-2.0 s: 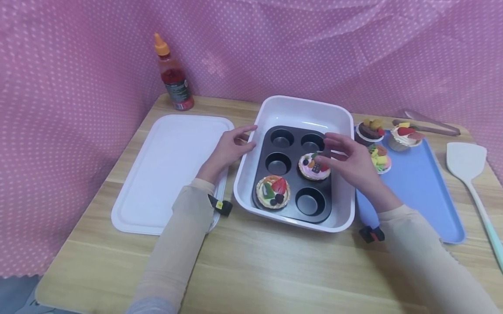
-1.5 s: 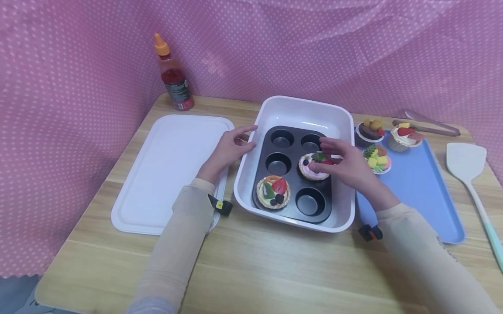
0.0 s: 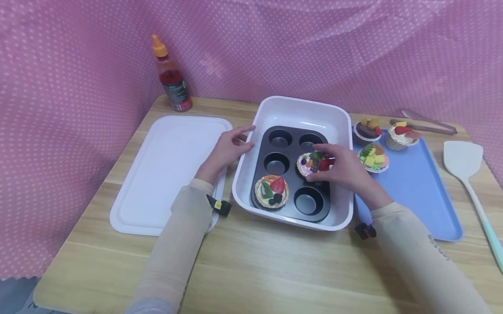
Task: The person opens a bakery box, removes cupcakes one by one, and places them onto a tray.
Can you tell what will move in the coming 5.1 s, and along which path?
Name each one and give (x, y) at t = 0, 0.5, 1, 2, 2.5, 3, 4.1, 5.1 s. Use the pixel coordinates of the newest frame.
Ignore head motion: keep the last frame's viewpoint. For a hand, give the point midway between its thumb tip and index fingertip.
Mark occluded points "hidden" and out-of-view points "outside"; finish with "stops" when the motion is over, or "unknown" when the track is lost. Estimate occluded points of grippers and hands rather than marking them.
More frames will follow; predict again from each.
pink-frosted cupcake with berries: (312, 166) (312, 165) (312, 165) (314, 166) (315, 166) (315, 165) (316, 163) (322, 156)
right hand: (306, 161) (306, 162) (306, 162) (309, 162) (310, 162) (310, 161) (310, 158) (320, 149)

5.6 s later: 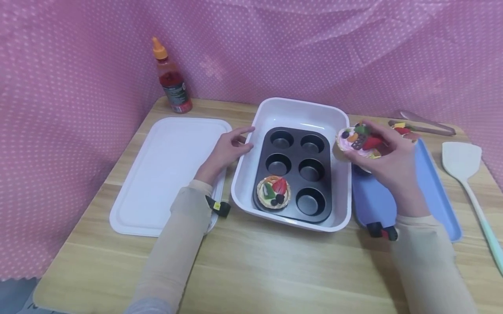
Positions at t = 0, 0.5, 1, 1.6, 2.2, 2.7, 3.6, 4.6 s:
pink-frosted cupcake with berries: (353, 143) (397, 135) (423, 145) (415, 157) (412, 162) stops
right hand: (352, 138) (396, 130) (422, 140) (411, 152) (407, 156) (408, 155) (415, 150) (376, 135)

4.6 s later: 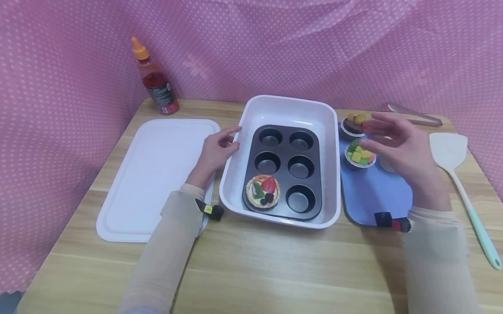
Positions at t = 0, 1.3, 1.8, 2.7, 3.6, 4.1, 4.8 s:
right hand: (362, 129) (273, 167) (266, 180) (261, 192) (260, 192) (262, 190) (262, 185)

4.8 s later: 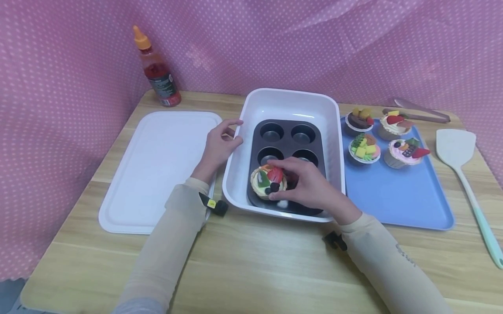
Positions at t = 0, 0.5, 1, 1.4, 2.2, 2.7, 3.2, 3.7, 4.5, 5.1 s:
cream cupcake with strawberry, kiwi and dark berries: (269, 181) (272, 178) (292, 168) (337, 166) (385, 175) (387, 180) (378, 184) (376, 186) stops
right hand: (264, 181) (268, 177) (291, 162) (338, 163) (385, 171) (386, 176) (379, 181) (377, 183) (374, 187) (374, 187)

